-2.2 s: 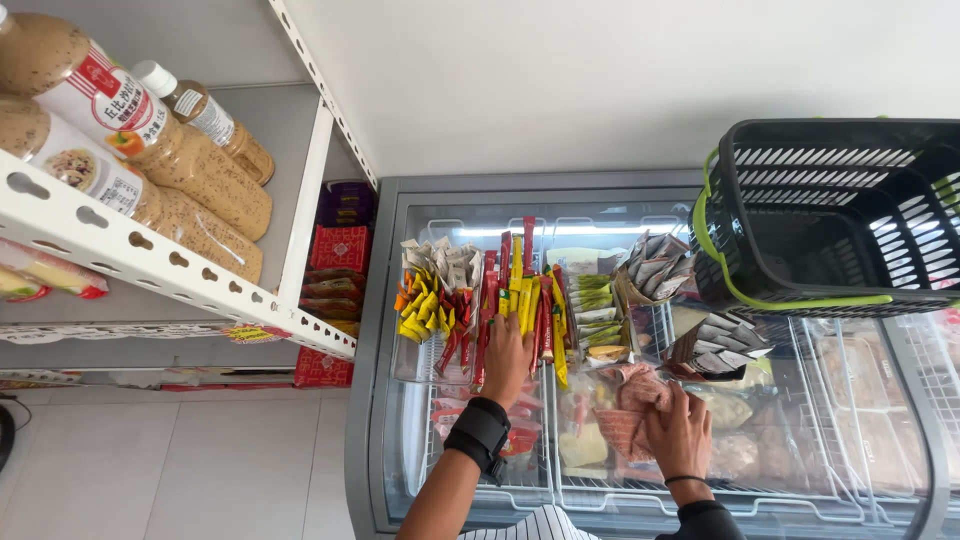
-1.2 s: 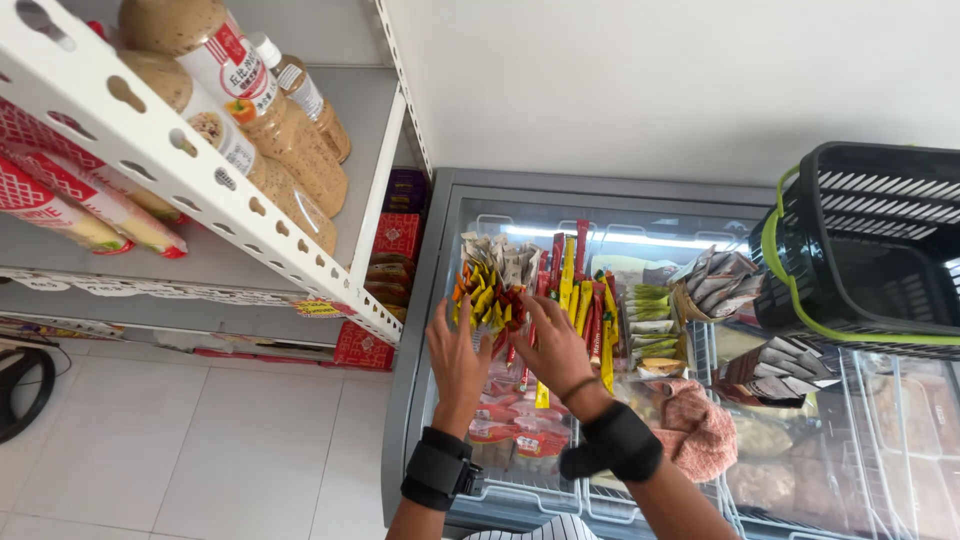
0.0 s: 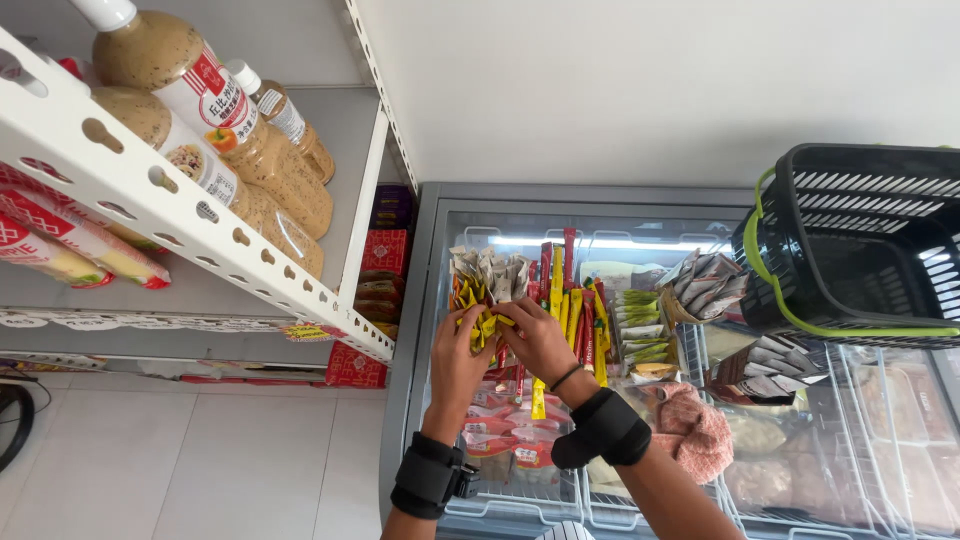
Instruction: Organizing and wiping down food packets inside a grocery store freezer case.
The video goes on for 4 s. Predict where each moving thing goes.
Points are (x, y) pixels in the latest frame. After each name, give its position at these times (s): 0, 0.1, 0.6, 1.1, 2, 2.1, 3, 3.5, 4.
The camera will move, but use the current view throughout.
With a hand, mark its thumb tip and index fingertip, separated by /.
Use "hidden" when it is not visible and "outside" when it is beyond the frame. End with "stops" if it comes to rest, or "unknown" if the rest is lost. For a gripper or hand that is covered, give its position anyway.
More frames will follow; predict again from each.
bunch of yellow stick packets: (486, 324) (488, 321) (535, 303) (567, 306) (553, 293) stops
left hand: (492, 338)/(481, 304) (496, 335)/(482, 302) (548, 311)/(531, 271) (578, 301)/(565, 265) (560, 302)/(553, 269) (561, 296)/(553, 268) (483, 355)/(460, 327) (502, 366)/(492, 336) (473, 353)/(476, 327)
right hand: (501, 325)/(497, 309) (503, 321)/(498, 302) (557, 300)/(554, 275) (580, 286)/(582, 267) (566, 271)/(573, 258) (567, 272)/(574, 258) (501, 349)/(498, 330) (504, 376)/(498, 359) (498, 373)/(500, 351)

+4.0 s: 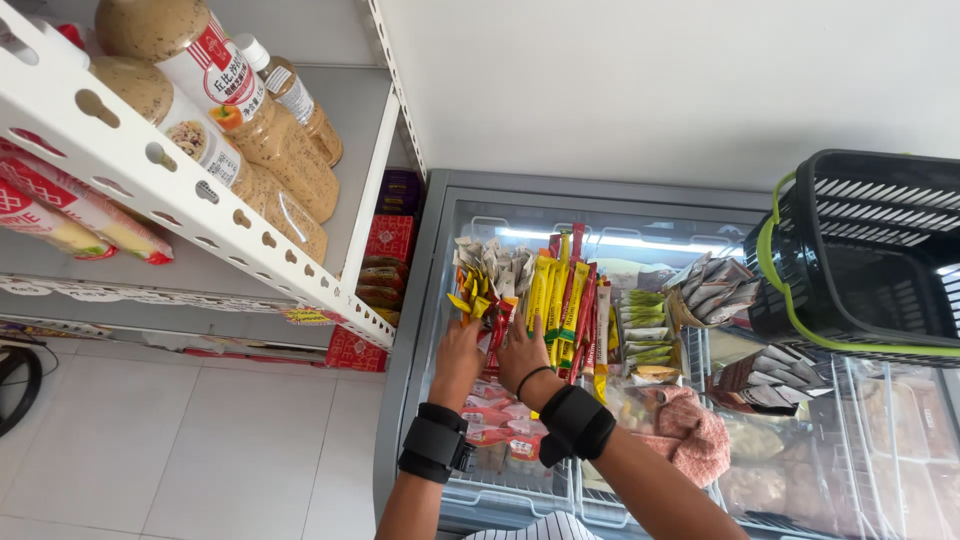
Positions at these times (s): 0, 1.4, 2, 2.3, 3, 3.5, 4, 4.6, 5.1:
bunch of yellow, red and orange stick packets: (475, 309) (482, 323) (566, 276) (568, 282) stops
red stick packet: hidden (589, 327) (602, 294) (599, 290) hidden hidden hidden hidden hidden
left hand: (476, 348)/(480, 322) (478, 361)/(488, 321) (570, 315)/(575, 284) (565, 328)/(572, 293) (562, 332)/(562, 297) (563, 342)/(562, 309) (476, 361)/(480, 327) (468, 338)/(439, 304) (493, 313)/(458, 270)
right hand: (501, 369)/(503, 347) (608, 355)/(609, 343) (607, 306)/(618, 292) (590, 320)/(598, 300) (575, 350)/(581, 329) (576, 349)/(584, 332) (531, 351)/(527, 321) (506, 341)/(497, 316) (500, 311)/(503, 283)

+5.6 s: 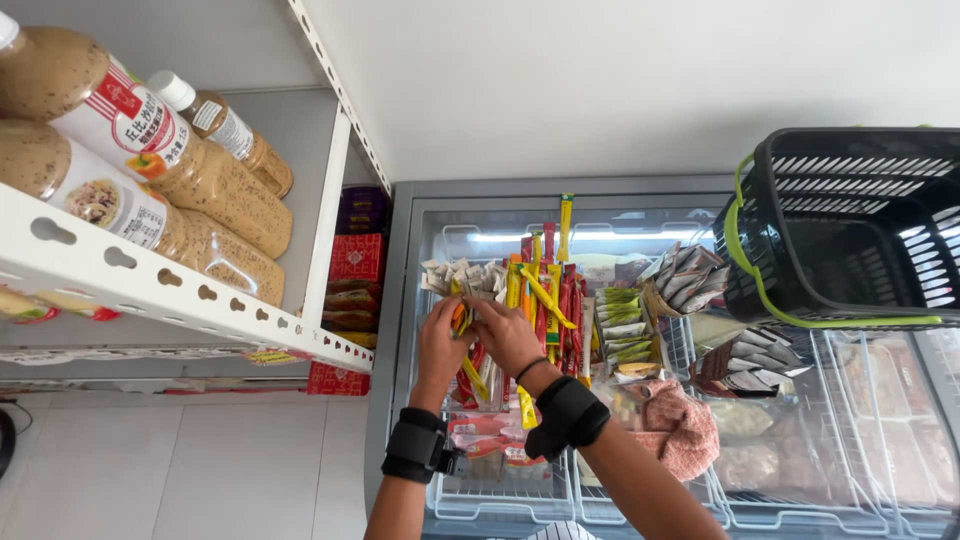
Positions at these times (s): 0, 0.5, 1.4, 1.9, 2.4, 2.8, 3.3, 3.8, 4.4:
bunch of orange, yellow and white stick packets: (463, 316) (486, 325) (548, 295) (556, 289) (554, 304) (554, 304) (554, 304) (554, 304) hidden
bunch of red, white and yellow stick packets: hidden hidden (474, 345) (474, 345) (474, 345) (476, 339) (474, 326) (475, 327) (485, 334)
left hand: (473, 325)/(460, 294) (496, 327)/(488, 302) (545, 345)/(561, 320) (546, 354)/(559, 327) (535, 364)/(536, 341) (490, 362)/(456, 327) (497, 357)/(460, 318) (491, 354)/(459, 318) (500, 350)/(463, 321)
right hand: (476, 323)/(468, 292) (507, 336)/(500, 308) (572, 349)/(572, 324) (562, 366)/(576, 326) (569, 367)/(571, 354) (545, 374)/(547, 353) (561, 397)/(564, 369) (561, 392)/(564, 363) (507, 361)/(486, 321)

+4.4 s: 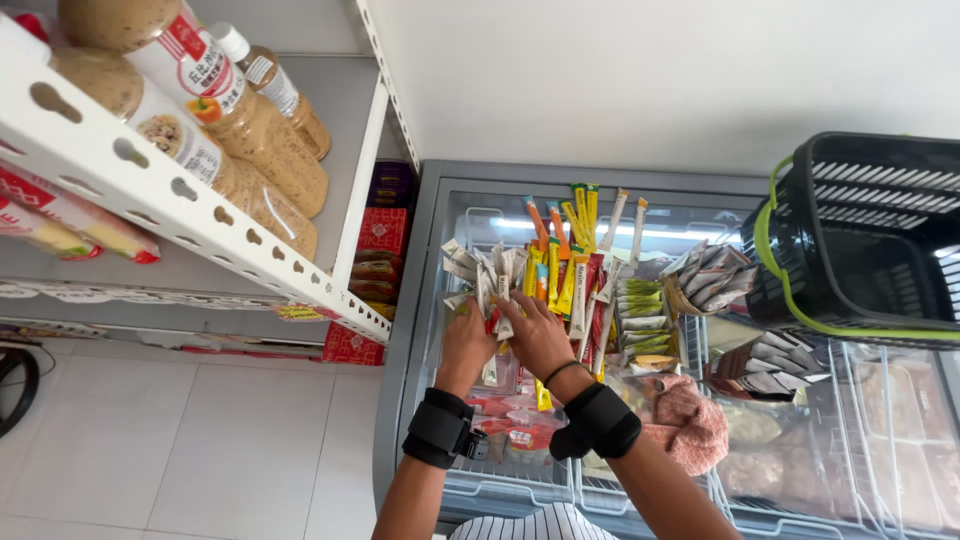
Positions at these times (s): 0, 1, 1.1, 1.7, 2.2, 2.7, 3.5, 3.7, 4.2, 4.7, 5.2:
bunch of red, white and yellow stick packets: (492, 312) (563, 299) (566, 290) (555, 269) (558, 263) (545, 274) (545, 274) (545, 274) (545, 274) hidden hidden
yellow stick packet: (542, 393) (542, 393) (542, 393) (542, 393) (548, 406) (543, 364) hidden hidden hidden hidden hidden
yellow stick packet: hidden hidden hidden hidden (592, 360) (592, 360) (579, 320) (589, 308) (584, 290) (581, 287) (590, 298)
red stick packet: hidden hidden hidden hidden (493, 466) hidden hidden hidden (510, 447) (546, 289) (546, 279)
left hand: (504, 330)/(471, 299) (570, 304)/(539, 262) (574, 301)/(544, 260) (561, 306)/(551, 268) (571, 308)/(556, 272) (505, 393)/(505, 377) (445, 514)/(445, 511) (448, 515)/(443, 515) (487, 463)/(478, 448) (546, 311)/(535, 297) (496, 290)/(481, 280)
right hand: (512, 339)/(495, 298) (596, 314)/(594, 287) (590, 315)/(586, 290) (570, 336)/(573, 308) (528, 427)/(523, 405) (548, 404)/(542, 389) (577, 351)/(582, 334) (585, 338)/(590, 325) (584, 315)/(587, 302) (583, 312)/(584, 303) (525, 308)/(532, 286)

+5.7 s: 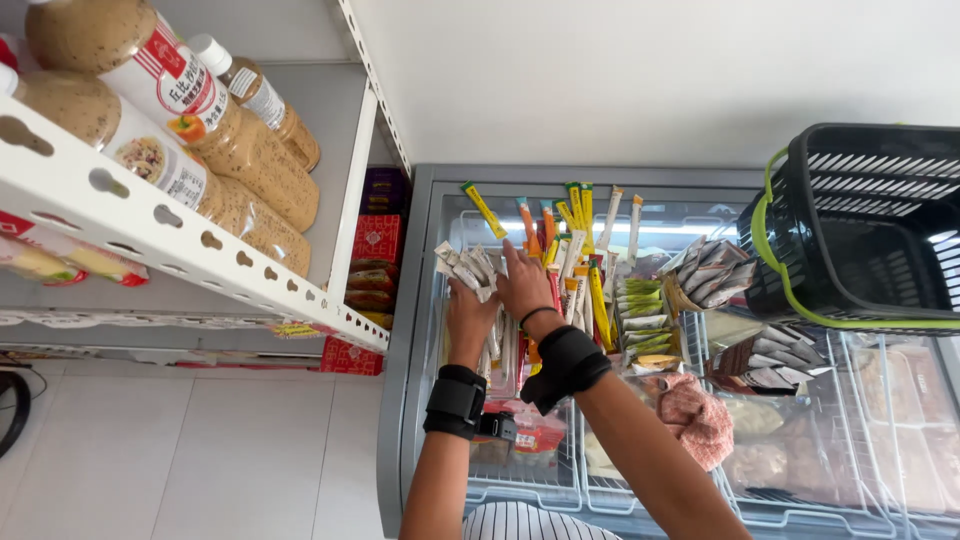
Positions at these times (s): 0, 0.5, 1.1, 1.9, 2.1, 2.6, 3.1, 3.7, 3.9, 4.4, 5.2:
bunch of white stick packets: (470, 270) (477, 265) (482, 254) (573, 265) (568, 259) (575, 266) (581, 268) (577, 277) stops
white stick packet: hidden hidden hidden hidden hidden hidden hidden (570, 476) (566, 475) (568, 315) hidden
bunch of white and yellow stick packets: (487, 343) (487, 343) (487, 343) (487, 343) (487, 343) (487, 343) (487, 343) (487, 343) (487, 343) (484, 337) (485, 320)
left hand: (498, 293)/(452, 277) (495, 281)/(463, 256) (490, 264)/(475, 236) (584, 272)/(571, 260) (577, 269)/(563, 251) (568, 275)/(562, 241) (581, 282)/(570, 245) (549, 357)/(542, 331) (520, 363)/(514, 339) (484, 344)/(468, 333) (479, 326)/(464, 315)
right hand: (500, 276)/(507, 239) (495, 281)/(490, 251) (493, 267)/(498, 247) (583, 271)/(597, 282) (580, 267)/(591, 270) (590, 288)/(594, 264) (598, 297)/(595, 283) (568, 465)/(571, 452) (562, 481)/(559, 464) (562, 341)/(566, 325) (483, 337)/(491, 341)

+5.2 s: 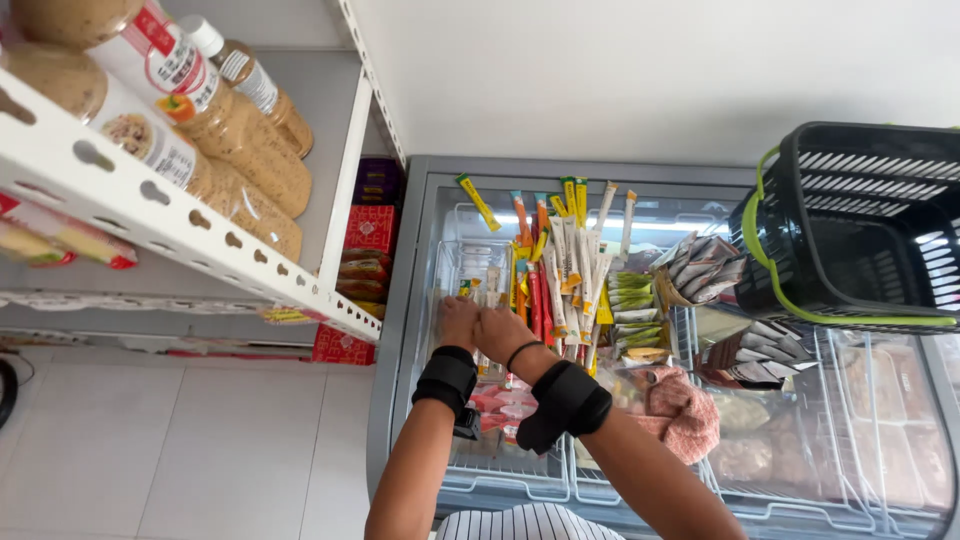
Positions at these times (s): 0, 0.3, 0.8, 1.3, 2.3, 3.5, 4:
bunch of white and yellow stick packets: (478, 305) (475, 306) (473, 293) (471, 307) (564, 247) (561, 271) (565, 282)
left hand: (473, 314)/(457, 303) (467, 313)/(454, 303) (468, 305)/(458, 299) (475, 305)/(458, 302) (570, 262)/(551, 237) (551, 275)/(525, 253) (500, 392)/(483, 353)
right hand: (476, 321)/(484, 326) (475, 319)/(479, 323) (470, 312)/(476, 316) (455, 295)/(487, 298) (571, 259)/(573, 254) (559, 340)/(557, 308) (568, 374)/(569, 350)

